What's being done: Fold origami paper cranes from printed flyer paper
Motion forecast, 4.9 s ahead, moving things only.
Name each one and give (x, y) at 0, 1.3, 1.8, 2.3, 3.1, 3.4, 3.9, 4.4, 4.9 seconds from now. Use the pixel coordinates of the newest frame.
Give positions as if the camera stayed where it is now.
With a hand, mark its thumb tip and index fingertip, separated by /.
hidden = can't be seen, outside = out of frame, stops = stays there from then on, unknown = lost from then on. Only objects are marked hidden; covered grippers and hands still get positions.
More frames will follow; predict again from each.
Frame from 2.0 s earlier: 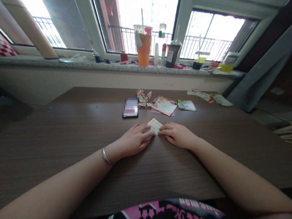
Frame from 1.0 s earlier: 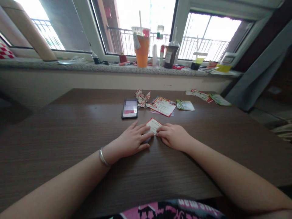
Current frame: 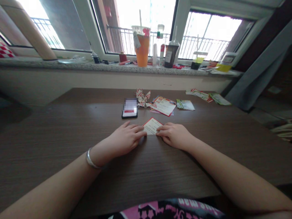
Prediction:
square printed flyer paper: (152, 127) (152, 128) (152, 127) (151, 127) (153, 127) (153, 128) (153, 128) (154, 131) (159, 138)
left hand: (139, 139)/(147, 135) (123, 136)/(131, 139) (132, 133)/(136, 133) (144, 142)/(152, 135) (144, 143)/(149, 137) (144, 142)/(149, 137) (144, 143)/(149, 137) (149, 146)/(155, 142) (145, 141)/(153, 136)
right hand: (162, 137)/(156, 136) (162, 137)/(156, 136) (162, 137)/(156, 136) (162, 137)/(154, 135) (174, 131)/(172, 133) (177, 131)/(175, 133) (174, 129)/(173, 132) (165, 135)/(163, 133) (167, 135)/(163, 133)

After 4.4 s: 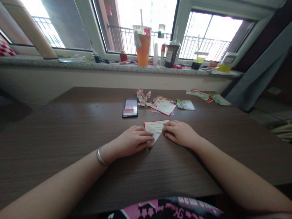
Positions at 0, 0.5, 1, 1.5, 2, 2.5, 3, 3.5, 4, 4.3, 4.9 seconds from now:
square printed flyer paper: (155, 130) (159, 137) (158, 136) (155, 134) (154, 133) (153, 133) (154, 134) (159, 131) (160, 131) (160, 131) (159, 129)
left hand: (149, 145)/(155, 141) (145, 140)/(153, 135) (147, 141)/(152, 138) (150, 142)/(152, 138) (151, 143)/(152, 140) (150, 142)/(151, 141) (147, 140)/(151, 125) (146, 139)/(153, 127) (146, 139)/(154, 136) (148, 145)/(153, 137) (148, 145)/(157, 137)
right hand: (165, 134)/(163, 132) (167, 134)/(163, 132) (166, 137)/(161, 130) (162, 146)/(160, 135) (160, 145)/(157, 138) (159, 143)/(157, 141) (160, 138)/(160, 139) (168, 125)/(169, 128) (171, 122)/(173, 127) (170, 123)/(173, 127) (166, 131)/(160, 127)

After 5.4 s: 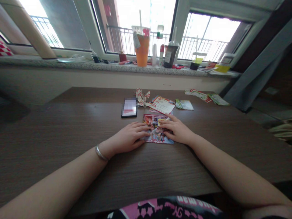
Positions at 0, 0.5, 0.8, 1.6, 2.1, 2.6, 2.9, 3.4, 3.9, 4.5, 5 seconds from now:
square printed flyer paper: (157, 129) (154, 131) (153, 130) (153, 125) (151, 127) stops
left hand: (144, 141)/(152, 136) (142, 135)/(145, 129) (145, 137)/(153, 134) (145, 140)/(153, 135) (146, 143)/(151, 140) (150, 146)/(150, 142) (150, 143)/(150, 144) (148, 139)/(146, 141) (147, 138)/(144, 142) (145, 133)/(143, 136) (143, 132)/(142, 131)
right hand: (165, 132)/(159, 128) (162, 143)/(154, 133) (161, 143)/(155, 134) (161, 136)/(159, 136) (159, 139)/(158, 140) (158, 141)/(158, 140) (158, 142)/(158, 141) (160, 141)/(156, 142) (161, 138)/(158, 137) (161, 135)/(156, 134) (158, 136)/(156, 135)

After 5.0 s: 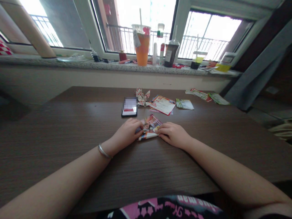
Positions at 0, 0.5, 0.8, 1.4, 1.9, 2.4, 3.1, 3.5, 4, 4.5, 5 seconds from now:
left hand: (143, 131)/(143, 130) (143, 129)/(146, 127) (145, 133)/(147, 127) (144, 134)/(148, 129) (144, 134)/(148, 132) (142, 140)/(149, 134) (143, 139)/(148, 135) (144, 138)/(147, 134) (145, 138)/(150, 133) (146, 137)/(149, 132) (143, 135)/(146, 132)

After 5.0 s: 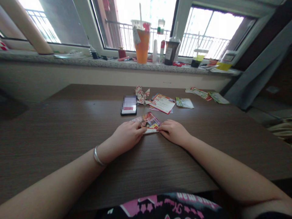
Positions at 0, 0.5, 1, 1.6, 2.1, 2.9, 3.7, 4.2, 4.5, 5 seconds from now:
left hand: (142, 133)/(146, 130) (145, 136)/(148, 131) (147, 138)/(150, 130) (148, 141)/(153, 131) (147, 142)/(155, 131) (147, 142)/(154, 132) stops
right hand: (159, 131)/(156, 132) (162, 132)/(161, 133) (162, 133)/(161, 134) (161, 134)/(161, 134) (158, 135)/(156, 134) (158, 135)/(153, 133) (167, 130)/(164, 134) (170, 129)/(167, 134) (173, 128)/(173, 133) (163, 134)/(158, 134)

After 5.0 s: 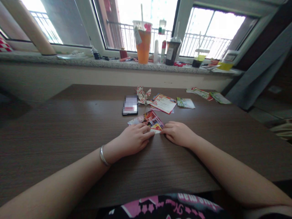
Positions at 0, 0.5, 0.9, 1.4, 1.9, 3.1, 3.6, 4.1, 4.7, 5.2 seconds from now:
square printed flyer paper: (152, 122) (152, 122) (152, 123) (151, 124) (150, 124) (150, 123) (152, 127) (152, 136) (151, 135) (153, 132)
left hand: (149, 140)/(155, 134) (152, 141)/(156, 134) (149, 139)/(153, 135) (143, 137)/(146, 138) unknown
right hand: (165, 134)/(160, 134) (163, 134)/(159, 134) (163, 133)/(159, 135) (164, 133)/(159, 135) (165, 133)/(160, 135) (164, 134)/(160, 134) (164, 131)/(160, 130) (164, 133)/(158, 130) (163, 137)/(158, 134) (164, 145)/(158, 138)

